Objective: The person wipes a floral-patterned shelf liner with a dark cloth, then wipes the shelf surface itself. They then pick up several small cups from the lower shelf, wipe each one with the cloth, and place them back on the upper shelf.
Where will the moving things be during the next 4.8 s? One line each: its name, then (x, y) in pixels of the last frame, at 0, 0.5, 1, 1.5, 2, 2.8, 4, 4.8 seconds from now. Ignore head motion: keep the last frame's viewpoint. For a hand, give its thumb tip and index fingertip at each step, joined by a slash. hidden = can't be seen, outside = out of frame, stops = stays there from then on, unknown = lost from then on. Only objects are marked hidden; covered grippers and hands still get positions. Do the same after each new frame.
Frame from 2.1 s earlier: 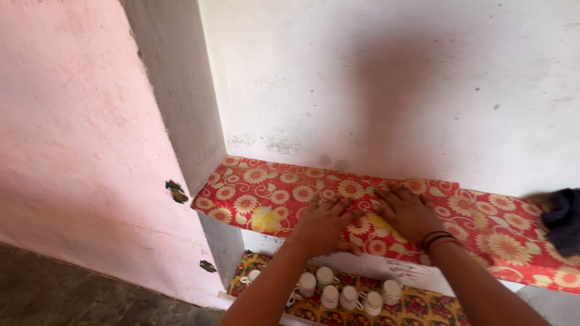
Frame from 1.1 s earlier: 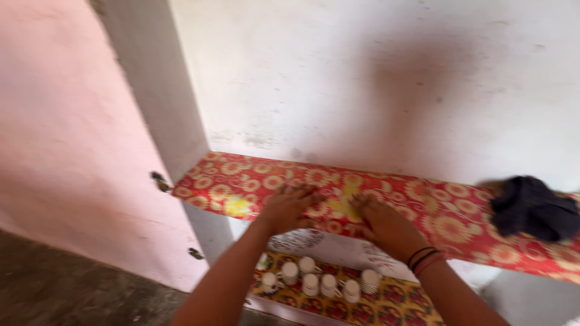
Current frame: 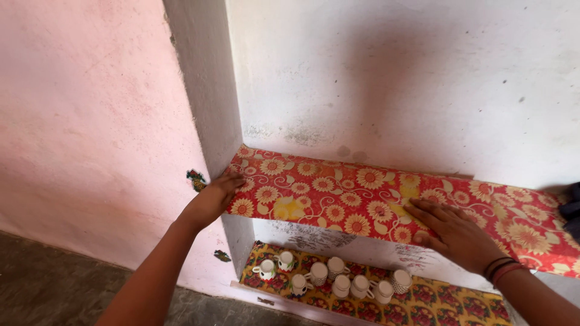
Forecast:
red floral shelf liner: (349, 196) (350, 197) (351, 196) (363, 200) (356, 200) (349, 193) (348, 198) (351, 195)
left hand: (236, 190)/(245, 179) (222, 190)/(239, 178) (403, 230)/(404, 216) (406, 228)/(404, 214) (402, 225)/(402, 220) (242, 194)/(245, 189) (220, 191)/(224, 188) (416, 202)/(407, 183)
right hand: (417, 237)/(408, 202) (418, 236)/(407, 204) (417, 233)/(407, 205) (492, 236)/(491, 232) (423, 227)/(420, 227) (422, 224)/(423, 223) (424, 230)/(425, 229) (422, 230)/(421, 230)

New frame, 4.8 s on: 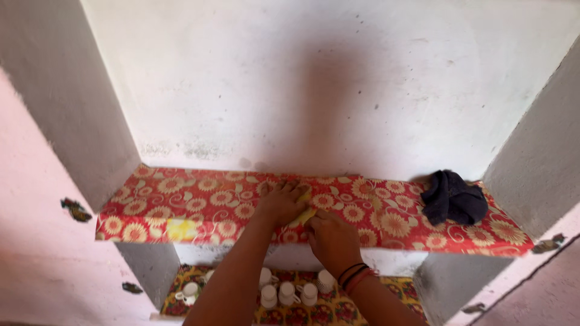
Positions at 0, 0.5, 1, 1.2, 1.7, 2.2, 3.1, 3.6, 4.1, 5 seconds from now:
red floral shelf liner: (245, 206) (256, 213) (255, 210) (254, 211) (253, 210) (245, 209) stops
dark cloth: (453, 198) (453, 198) (453, 198) (453, 198) (453, 198) (453, 198) (453, 198) (453, 198) (464, 197) (461, 186)
left hand: (311, 204)/(306, 186) (312, 207)/(308, 186) (314, 208)/(310, 185) (314, 208)/(310, 189) (315, 207)/(308, 188) (310, 206)/(303, 188) (319, 212)/(313, 189) (326, 244)/(330, 204) stops
right hand: (310, 231)/(312, 231) (355, 180)/(363, 180) (363, 175)/(356, 163) (362, 171)/(358, 165) (358, 186)/(364, 176) (348, 212)/(341, 190) (376, 202)/(373, 191) (374, 199)/(371, 189) (406, 192)/(417, 170) (465, 202)/(458, 190)

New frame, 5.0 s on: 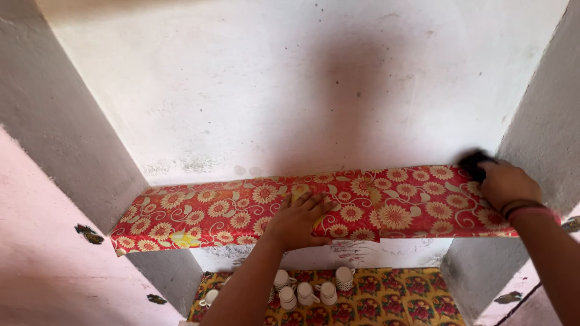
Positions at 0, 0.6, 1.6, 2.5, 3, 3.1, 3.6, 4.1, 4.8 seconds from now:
dark cloth: (478, 165) (451, 181) (307, 190) (307, 190) (315, 190) (311, 191) (184, 198) (193, 189) (150, 215)
left hand: (331, 245)/(333, 203) (332, 251)/(332, 206) (331, 249)/(333, 205) (319, 242)/(317, 214) (335, 200)/(325, 169) (342, 205)/(339, 183) (212, 205)/(212, 189) (218, 200)/(217, 185) (158, 220)/(156, 211)
right hand: (488, 182)/(479, 169) (429, 190)/(442, 175) (409, 191)/(419, 175) (344, 241)/(347, 199) (347, 244)/(349, 199) (344, 245)/(346, 193) (348, 243)/(348, 196) (293, 210)/(298, 190) (290, 209)/(296, 191)

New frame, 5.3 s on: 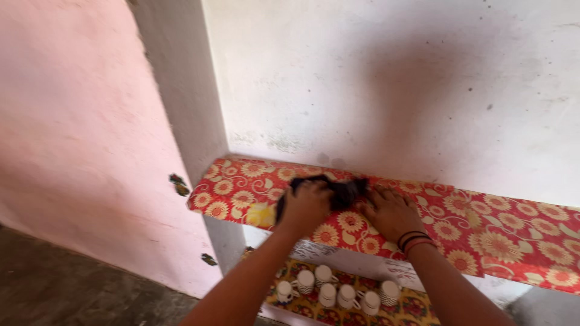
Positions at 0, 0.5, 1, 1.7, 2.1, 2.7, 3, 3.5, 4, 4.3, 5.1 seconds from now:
dark cloth: (323, 192) (270, 155) (231, 175) (306, 305) (272, 321) (248, 312) (270, 315) (341, 201) (377, 186) (451, 225) outside
white cup with blue zigzag pattern: (285, 292) (285, 292) (285, 292) (284, 290) (284, 289) (274, 284) (304, 287) (352, 171) (365, 184) (376, 196) (376, 196)
left hand: (325, 204)/(329, 190) (266, 167)/(274, 156) (209, 191)/(225, 176) (302, 282)/(295, 282) (283, 301)/(275, 276) (267, 299)/(273, 271) (291, 300)/(303, 267) (348, 185)/(344, 161) (370, 164)/(358, 159) (436, 180)/(437, 183) outside
right hand: (361, 205)/(368, 186) (362, 203)/(368, 188) (360, 205)/(365, 188) (356, 199)/(363, 183) (357, 198)/(364, 182) (361, 199)/(366, 184) (360, 205)/(366, 189) (371, 197)/(371, 181) (430, 182)/(431, 159) (459, 198)/(458, 184) outside

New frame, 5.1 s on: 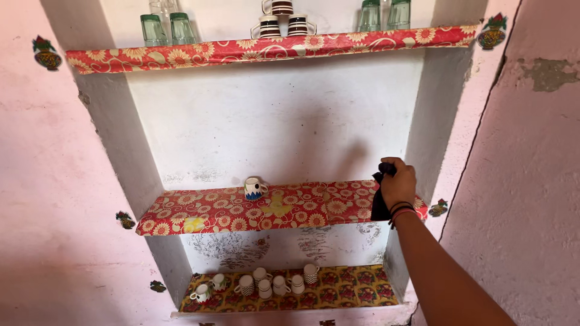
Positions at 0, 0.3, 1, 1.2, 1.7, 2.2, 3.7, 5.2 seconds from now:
dark cloth: (382, 190) (372, 199) (374, 220) (365, 227) (347, 267) (314, 293) (361, 291) (380, 301)
white cup with dark stripes: (297, 283) (297, 283) (297, 283) (297, 283) (297, 283) (297, 283) (353, 299) (361, 268)
left hand: (364, 224)/(370, 211) (348, 257)/(352, 246) (332, 296)/(335, 287) (320, 289)/(323, 280) (301, 294)/(302, 286) (296, 313)/(297, 307) (365, 298)/(362, 287) (353, 267)/(366, 267)
right hand: (387, 173)/(384, 161) (371, 182)/(369, 171) (373, 204)/(373, 195) (365, 210)/(362, 199) (347, 255)/(342, 244) (309, 284)/(303, 271) (350, 295)/(352, 269) (379, 284)/(381, 268)

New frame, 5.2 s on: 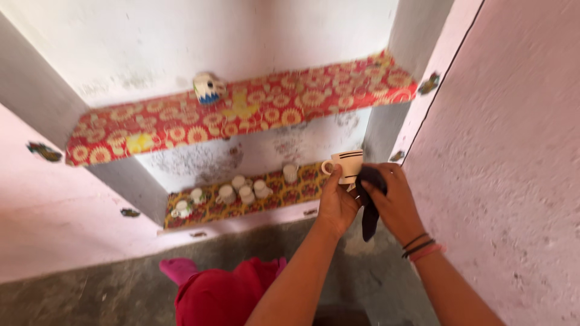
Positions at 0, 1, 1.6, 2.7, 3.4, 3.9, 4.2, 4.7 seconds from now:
dark cloth: (370, 197) (443, 186) (516, 129) (426, 157) (403, 171) (414, 166) (437, 157) (403, 123)
white cup with dark stripes: (347, 167) (377, 131) (461, 108) (410, 137) (398, 148) (390, 139) (393, 143) (387, 118)
left hand: (338, 167)/(351, 164) (368, 125)/(369, 124) (468, 87)/(451, 105) (408, 113)/(415, 139) (401, 121)/(406, 138) (387, 116)/(392, 121) (393, 121)/(398, 130) (384, 98)/(392, 106)
right hand: (368, 180)/(370, 163) (454, 171)/(459, 155) (551, 105)/(569, 115) (411, 165)/(434, 135) (388, 169)/(391, 154) (442, 165)/(445, 154) (441, 164)/(442, 155) (403, 134)/(414, 118)

